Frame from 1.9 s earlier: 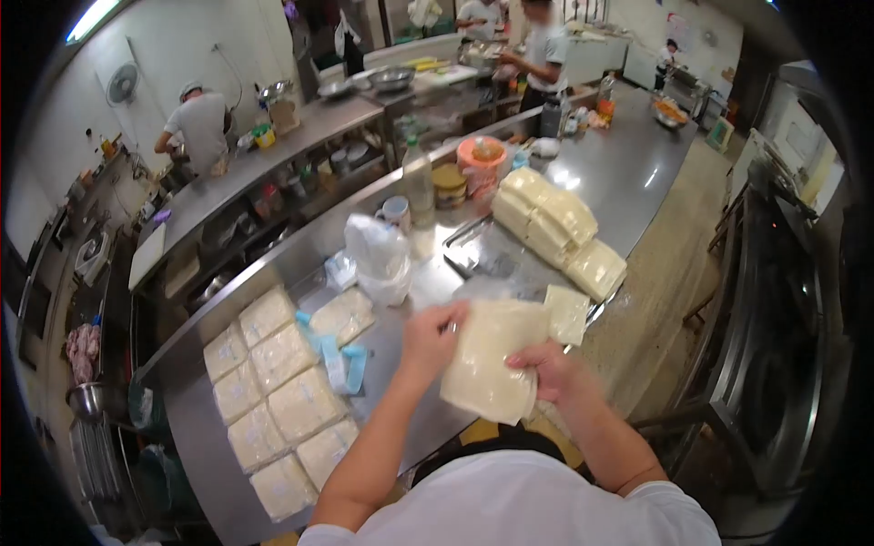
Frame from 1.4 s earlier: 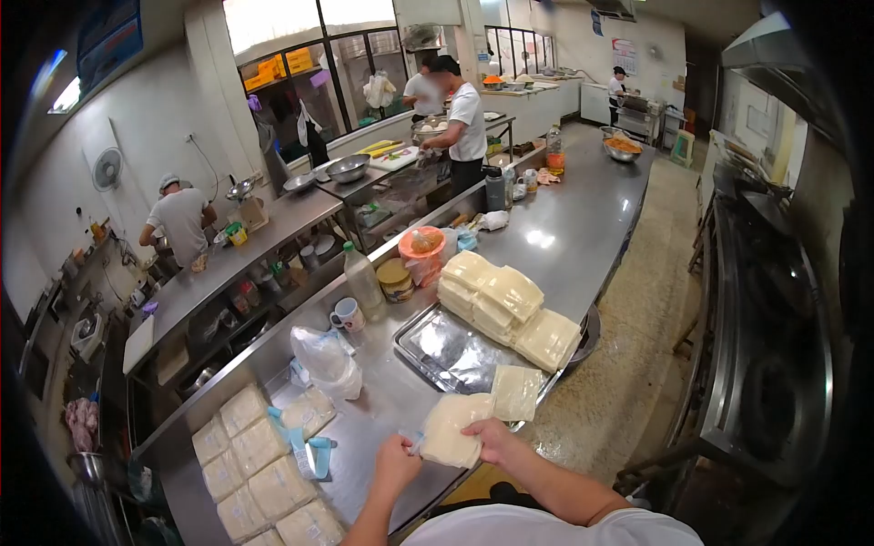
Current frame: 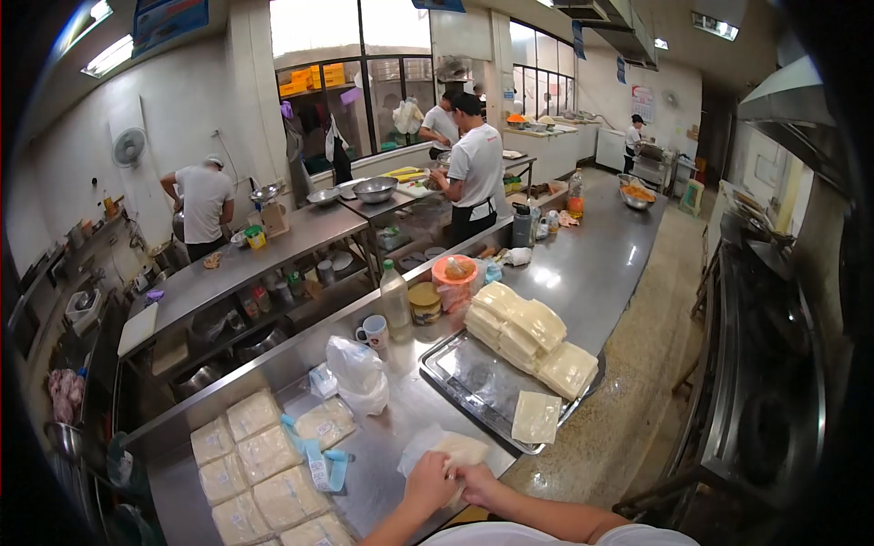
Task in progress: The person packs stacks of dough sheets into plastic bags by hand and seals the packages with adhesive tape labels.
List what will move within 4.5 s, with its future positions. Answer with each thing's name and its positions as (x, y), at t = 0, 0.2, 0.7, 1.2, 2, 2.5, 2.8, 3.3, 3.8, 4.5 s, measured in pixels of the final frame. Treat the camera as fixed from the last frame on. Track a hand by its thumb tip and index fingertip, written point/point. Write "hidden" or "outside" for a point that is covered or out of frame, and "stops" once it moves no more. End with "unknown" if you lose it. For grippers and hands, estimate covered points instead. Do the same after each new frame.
stack of dough sheets: (460, 456) (458, 459) (443, 457) (436, 473) (449, 460) (452, 455) (448, 458) (446, 474) (451, 472) (440, 450)
clear plastic bag: (430, 453) (434, 455) (431, 459) (422, 472) (441, 462) (449, 455) (443, 459) (451, 474) (459, 472) (440, 450)
left hand: (454, 465)/(449, 460) (446, 481)/(440, 483) (465, 489)/(459, 492) (471, 458)/(466, 450) (486, 462)/(479, 460) (476, 492)/(465, 497) (477, 486)/(472, 487) (422, 464)/(410, 467) (421, 466)/(426, 474) (478, 457)/(465, 449)
right hand: (452, 462)/(447, 454) (458, 463)/(453, 454) (440, 461)/(436, 459) (445, 461)/(435, 459) (448, 457)/(439, 462) (453, 460)/(450, 464) (449, 462)/(448, 464) (451, 475)/(439, 473) (460, 468)/(446, 470) (439, 454)/(433, 456)

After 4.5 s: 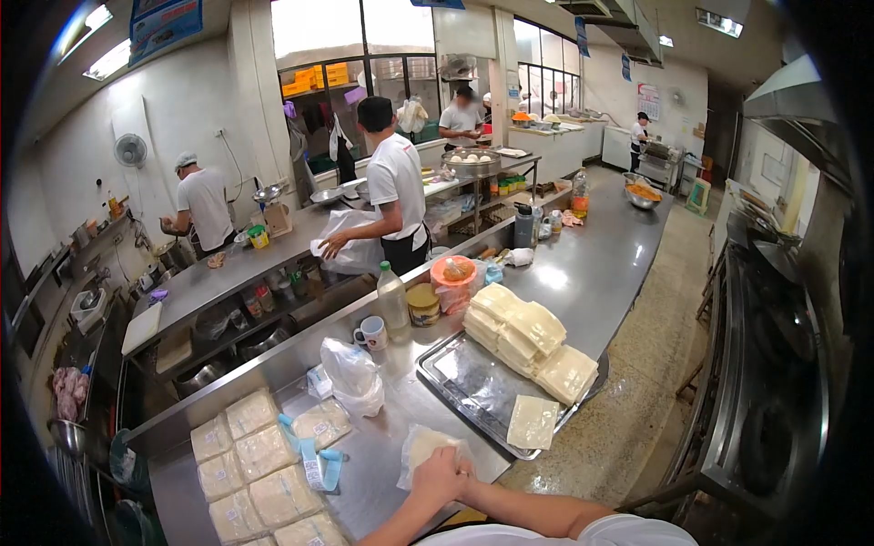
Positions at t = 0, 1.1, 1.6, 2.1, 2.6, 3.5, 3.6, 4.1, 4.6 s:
stack of dough sheets: (432, 455) (428, 457) (429, 462) (444, 475) (447, 471) (449, 479) (450, 480) (431, 462) (430, 459)
clear plastic bag: (432, 455) (428, 456) (433, 461) (457, 476) (462, 472) (464, 479) (465, 480) (435, 462) (437, 460)
left hand: (467, 463)/(455, 454) (471, 494)/(458, 491) (467, 492)/(463, 491) (424, 466)/(416, 468) (416, 458)/(419, 470) (412, 478)/(419, 488) (409, 480)/(415, 493) (468, 477)/(456, 474) (466, 471)/(462, 463)
right hand: (432, 457)/(426, 459) (436, 460)/(426, 472) (436, 457)/(429, 462) (447, 470)/(435, 474) (459, 457)/(442, 465) (470, 455)/(445, 466) (473, 456)/(448, 467) (437, 455)/(425, 462) (460, 447)/(433, 454)

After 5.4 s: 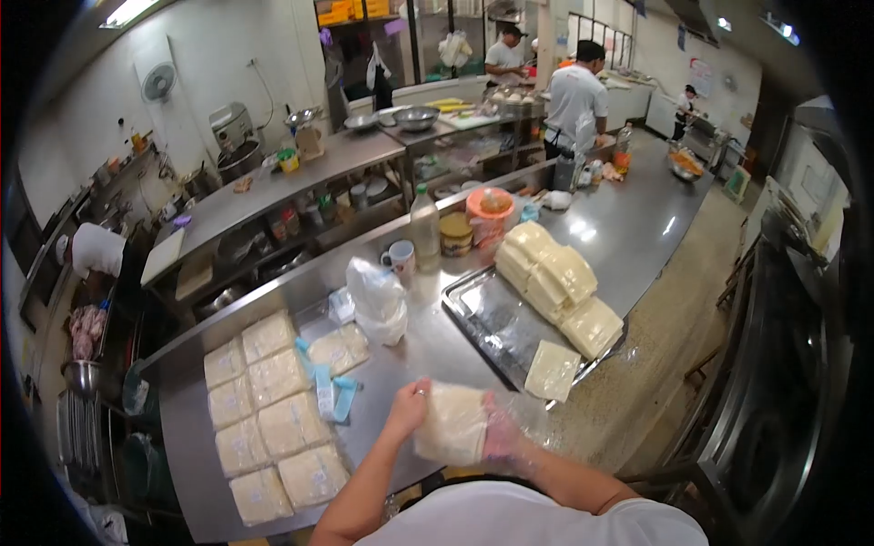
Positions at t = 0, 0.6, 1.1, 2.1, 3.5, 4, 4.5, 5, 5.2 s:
stack of dough sheets: (452, 422) (467, 396) (428, 403) (428, 403) (423, 411) (432, 400) (512, 410) (574, 377) (580, 376)
clear plastic bag: (467, 425) (478, 404) (432, 409) (433, 421) (424, 411) (431, 400) (504, 411) (563, 379) (567, 380)
left hand: (424, 379)/(430, 395) (404, 428)/(408, 450) (433, 458)/(413, 440) (420, 472)/(413, 464) (453, 450)/(445, 421) (426, 412)/(424, 406) (471, 384)/(497, 387) (525, 390)/(542, 387) (535, 396)/(541, 388)
right hand: (487, 390)/(447, 403) (481, 384)/(471, 384) (452, 459)/(449, 444) (471, 448)/(472, 436) (455, 411)/(469, 399) (448, 398)/(447, 392) (508, 387)/(496, 395) (573, 365)/(566, 364) (594, 359)/(584, 352)

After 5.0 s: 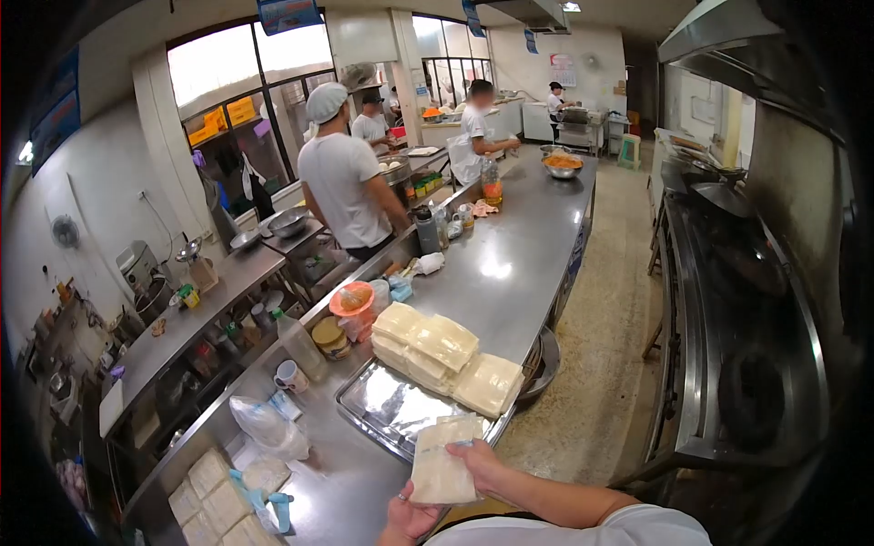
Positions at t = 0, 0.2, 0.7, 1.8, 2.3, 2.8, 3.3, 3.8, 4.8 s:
stack of dough sheets: (445, 460) (445, 462) (398, 498) outside outside outside outside outside outside
clear plastic bag: (445, 460) (444, 462) (401, 498) outside outside outside outside outside outside
left hand: (406, 481)/(431, 471) (420, 484)/(430, 472) (376, 506)/(385, 499) outside outside/(258, 539) outside outside outside (295, 501)/(296, 497)
right hand: (446, 446)/(444, 445) (456, 439)/(449, 433) (408, 484)/(413, 485) outside (278, 524)/(283, 503) outside outside outside (232, 410)/(243, 407)

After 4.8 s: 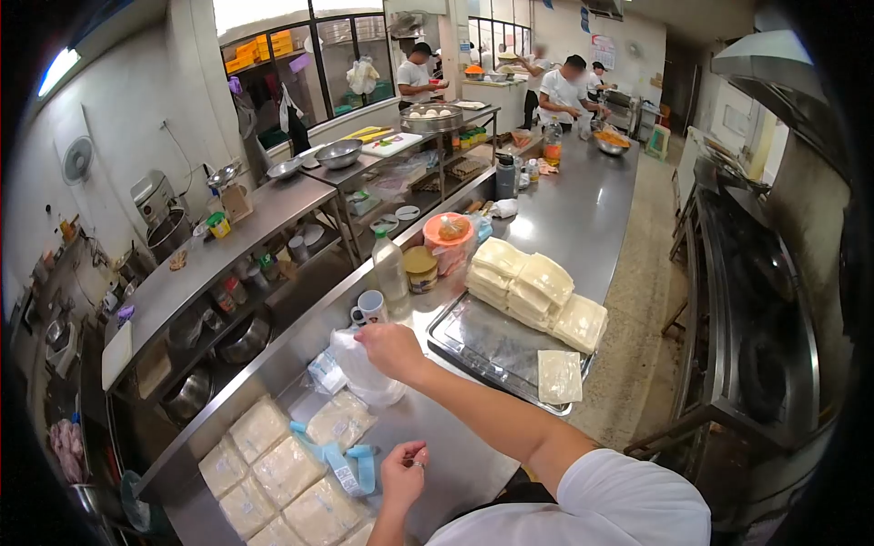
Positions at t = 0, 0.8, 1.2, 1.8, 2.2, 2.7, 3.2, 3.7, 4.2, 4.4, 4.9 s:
clear plastic bag: (355, 354) (388, 313) (488, 409) (549, 390) (560, 388) (562, 382) (563, 386) (559, 400) (517, 397) (495, 395) (493, 401)
stack of dough sheets: (580, 322) (580, 322) (580, 322) (580, 322) (580, 322) (580, 322) (580, 321) (582, 316) (614, 294) (614, 304) (506, 451)
left hand: (424, 450)/(423, 445) (425, 437)/(424, 433) (478, 428)/(480, 424) (543, 392)/(535, 375) (552, 395)/(544, 382) (555, 387)/(547, 375) (550, 394)/(545, 387) (539, 398)/(527, 399) (488, 389)/(487, 393) (468, 385)/(466, 388) (471, 409)/(468, 407)
right hand: (354, 342)/(365, 338) (416, 276)/(409, 279) (527, 373)/(520, 376) (597, 325)/(600, 324) (596, 320)/(599, 324) (597, 315)/(600, 321) (593, 304)/(590, 307) (583, 309)/(584, 294) (640, 282)/(622, 276) (643, 305)/(623, 290) (526, 458)/(504, 444)

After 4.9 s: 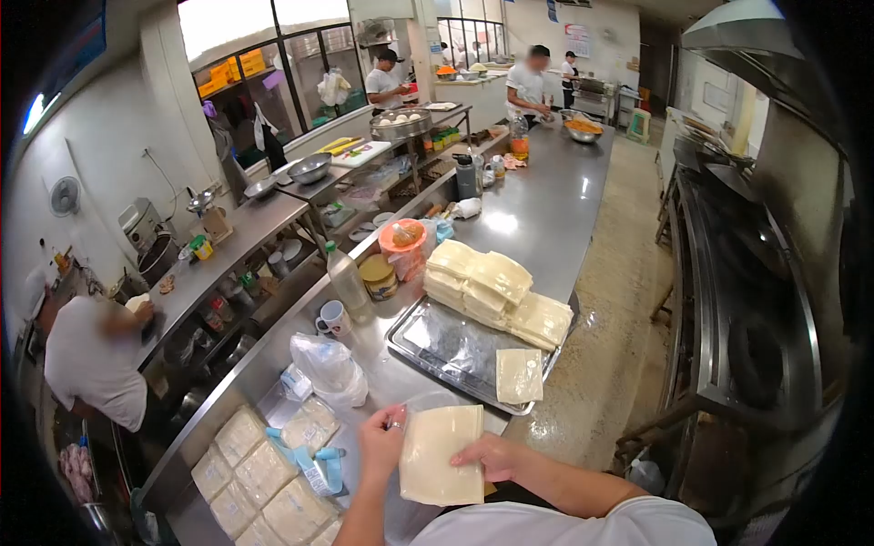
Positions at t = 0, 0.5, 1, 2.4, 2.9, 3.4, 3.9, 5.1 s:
clear plastic bag: (426, 404) (428, 432) (443, 422) (438, 476) (428, 466) (426, 444) (404, 433) (414, 459)
stack of dough sheets: (442, 453) (460, 439) (468, 419) (446, 449) (452, 446) (455, 426) (424, 424) (438, 459)
left hand: (403, 412)/(403, 410) (417, 457)/(416, 449) (431, 436)/(424, 440) (442, 426)/(443, 420) (445, 438)/(444, 429) (450, 450)/(436, 446) (441, 466)/(439, 469) (452, 423)/(450, 421)
right hand: (452, 461)/(435, 446) (464, 443)/(451, 430) (476, 420)/(470, 409) (448, 471)/(433, 451) (440, 463)/(433, 451) (456, 441)/(445, 430) (435, 433)/(425, 430) (435, 454)/(429, 442)

